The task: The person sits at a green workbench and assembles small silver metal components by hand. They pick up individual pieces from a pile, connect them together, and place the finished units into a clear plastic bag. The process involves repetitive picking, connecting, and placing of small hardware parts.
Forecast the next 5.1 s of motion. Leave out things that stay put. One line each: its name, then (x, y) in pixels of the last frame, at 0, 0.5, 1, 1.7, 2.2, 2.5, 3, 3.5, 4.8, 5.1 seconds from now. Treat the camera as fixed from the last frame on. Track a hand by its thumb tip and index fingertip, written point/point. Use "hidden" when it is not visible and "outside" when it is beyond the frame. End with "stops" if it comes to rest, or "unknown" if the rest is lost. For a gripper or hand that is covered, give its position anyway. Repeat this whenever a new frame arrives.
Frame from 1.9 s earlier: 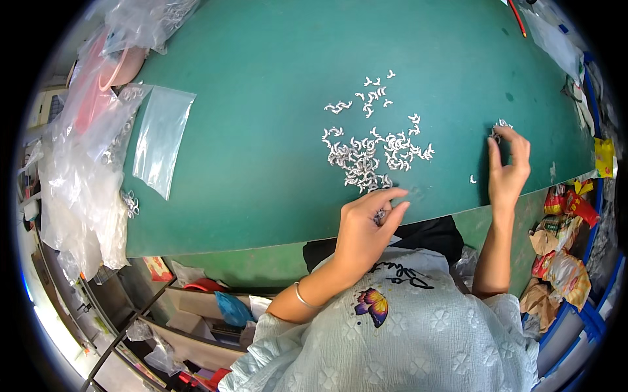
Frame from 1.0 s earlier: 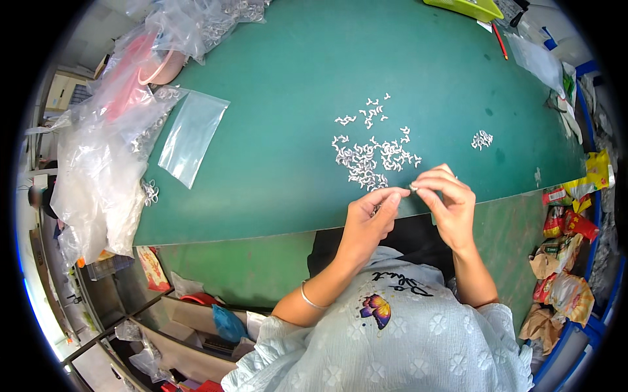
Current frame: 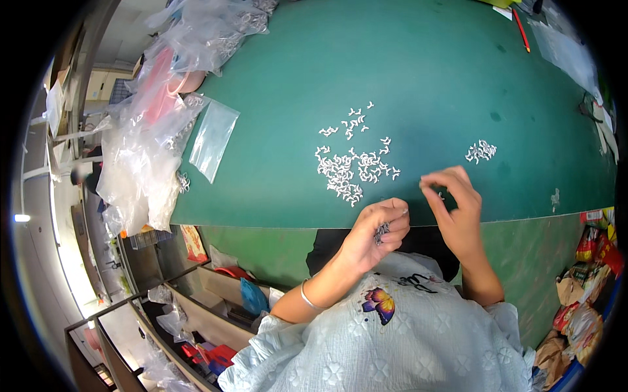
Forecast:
clear plastic bag: (214, 139) (214, 139) (214, 139) (221, 134) (221, 143) (225, 147) (232, 128) (232, 134) (245, 128) (245, 128)
handful of silver metal parts: (381, 232) (370, 220) hidden hidden hidden hidden hidden (260, 170) (243, 94) (243, 94)
left hand: (398, 209)/(397, 218) (366, 191)/(383, 201) (293, 167)/(304, 168) (211, 193)/(216, 185) (206, 175)/(222, 170) (219, 163)/(225, 164) (245, 164)/(248, 176) (233, 167)/(241, 153) (239, 154)/(248, 141) (319, 178)/(316, 162)
right hand: (428, 192)/(428, 179) (401, 173)/(397, 165) (358, 175)/(354, 165) (226, 169)/(222, 149) (233, 148)/(222, 147) (238, 171)/(223, 151) (237, 132)/(233, 128) (235, 166)/(227, 160) (350, 129)/(347, 114) (389, 182)/(387, 164)

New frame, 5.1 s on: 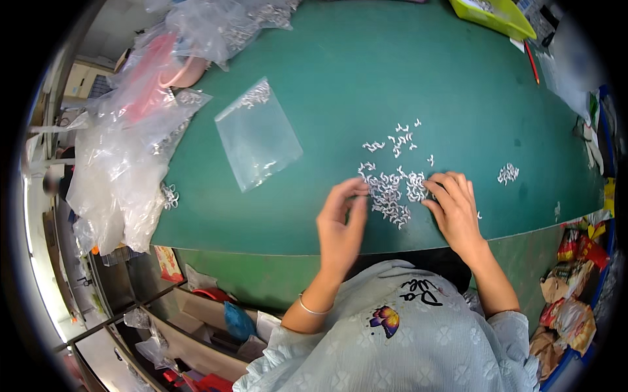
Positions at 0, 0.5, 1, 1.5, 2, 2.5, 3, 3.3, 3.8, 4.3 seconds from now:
small curved silver part: hidden hidden hidden (443, 202) (425, 224) (430, 235) (508, 172) hidden hidden hidden
small curved silver part: hidden hidden hidden hidden (447, 201) (447, 201) (447, 201) (446, 201) (433, 227) (424, 234)
left hand: (364, 199)/(361, 180) (414, 228)/(413, 208) (416, 233)/(418, 224) (410, 240)/(415, 233) (423, 231)/(427, 221) (423, 240)/(427, 229) (417, 236)/(422, 224) (419, 234)/(424, 222) (427, 239)/(430, 225) (417, 233)/(420, 234)
right hand: (428, 202)/(430, 184) (427, 219)/(428, 212) (425, 231)/(429, 221) (445, 209)/(448, 196) (430, 233)/(430, 225) (431, 240)/(435, 230) (511, 174)/(513, 172) (449, 211)/(452, 199) (437, 233)/(440, 225) (446, 207)/(449, 194)

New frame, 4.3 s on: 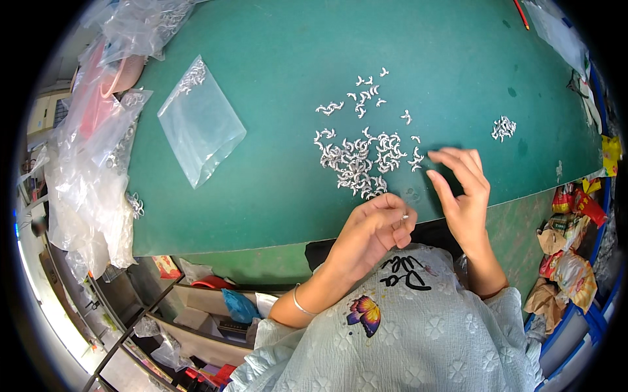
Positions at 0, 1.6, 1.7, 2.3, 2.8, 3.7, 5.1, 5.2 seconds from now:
small curved silver part: hidden hidden hidden hidden (385, 163) (404, 208) hidden hidden
left hand: (397, 212)/(402, 212) (361, 189)/(360, 182) (369, 191)/(370, 183) (383, 192)/(379, 175) (382, 185)/(376, 172) (394, 215)/(394, 204) (389, 221)/(390, 209) (391, 222)/(390, 210)
right hand: (431, 173)/(434, 158) (403, 165)/(401, 155) (403, 165)/(402, 155) (403, 175)/(403, 164) (393, 175)/(390, 164) (410, 212)/(412, 204) (399, 219)/(401, 203) (399, 219)/(401, 206)

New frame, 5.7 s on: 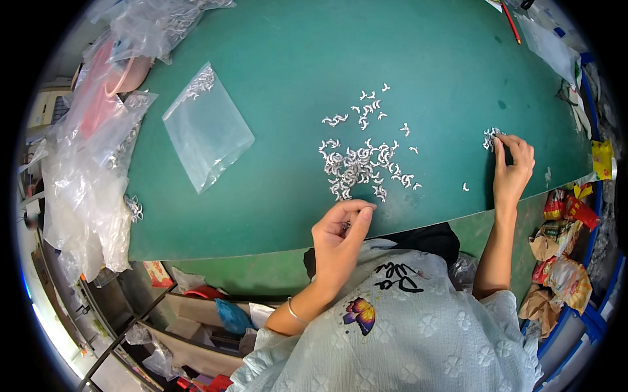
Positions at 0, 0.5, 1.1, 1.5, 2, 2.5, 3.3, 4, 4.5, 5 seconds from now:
small curved silver part: hidden hidden hidden hidden hidden hidden (379, 202) (380, 219) (484, 143) hidden
left hand: (367, 212)/(372, 206) (377, 220)/(377, 210) (378, 215)/(381, 212) (379, 216)/(384, 211) (383, 225)/(385, 216) (386, 228)/(390, 216) (370, 213)/(373, 203) (379, 226)/(377, 214) (351, 208)/(363, 200) (359, 212)/(370, 202)
right hand: (498, 140)/(502, 136) (390, 200)/(392, 176) (393, 213)/(394, 205) (391, 219)/(391, 212) (395, 219)/(400, 208) (398, 220)/(402, 209) (389, 203)/(384, 189) (388, 222)/(390, 210) (488, 149)/(493, 138) (397, 186)/(399, 166)

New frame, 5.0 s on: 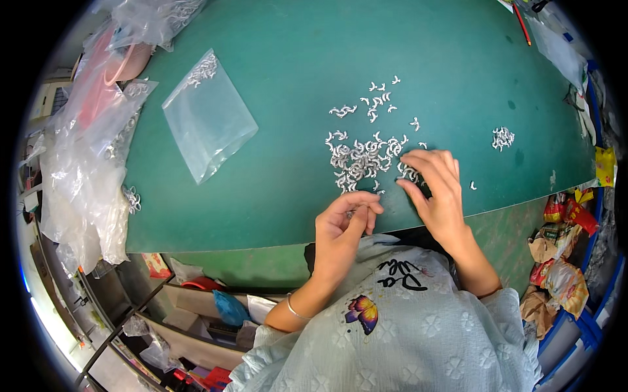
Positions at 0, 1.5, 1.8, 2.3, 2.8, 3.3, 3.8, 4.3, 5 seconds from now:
small curved silver part: hidden (395, 167) (392, 199) (396, 208) (395, 210) hidden hidden hidden hidden
small curved silver part: hidden hidden hidden hidden hidden (399, 167) (395, 210) (396, 210) (497, 140)
left hand: (365, 208)/(376, 197) (379, 205)/(378, 190) (390, 209)/(389, 198) (390, 216)/(391, 205) (390, 216)/(388, 214) (384, 210)/(389, 209) (385, 210)/(393, 206) (390, 219)/(392, 205) (376, 207)/(380, 197)
right hand: (405, 182)/(408, 161) (405, 173)/(401, 165) (399, 202)/(399, 196) (398, 212)/(403, 195) (402, 210)/(403, 195) (404, 171)/(405, 158) (400, 212)/(405, 198) (403, 211)/(409, 197) (500, 144)/(505, 136)

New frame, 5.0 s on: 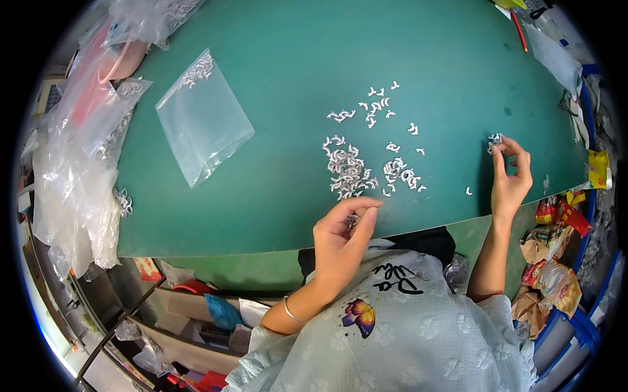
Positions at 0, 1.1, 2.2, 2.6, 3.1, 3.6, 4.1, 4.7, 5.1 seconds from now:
small curved silver part: hidden (403, 212) (383, 210) hidden hidden hidden hidden hidden hidden
small curved silver part: hidden hidden hidden (400, 173) (401, 184) (394, 209) (387, 219) hidden hidden
left hand: (373, 213)/(377, 202) (398, 221)/(393, 207) (375, 213)/(375, 215) (370, 209)/(380, 203) (381, 208)/(387, 199) (388, 214)/(388, 203) (384, 219)/(383, 218) (389, 207)/(397, 202) (393, 216)/(396, 206)
right hand: (495, 149)/(500, 141) (409, 212)/(410, 194) (407, 183)/(411, 161) (403, 181)/(403, 165) (403, 191)/(405, 173) (402, 211)/(404, 199) (408, 172)/(410, 150) (405, 203)/(407, 181) (406, 214)/(410, 193)

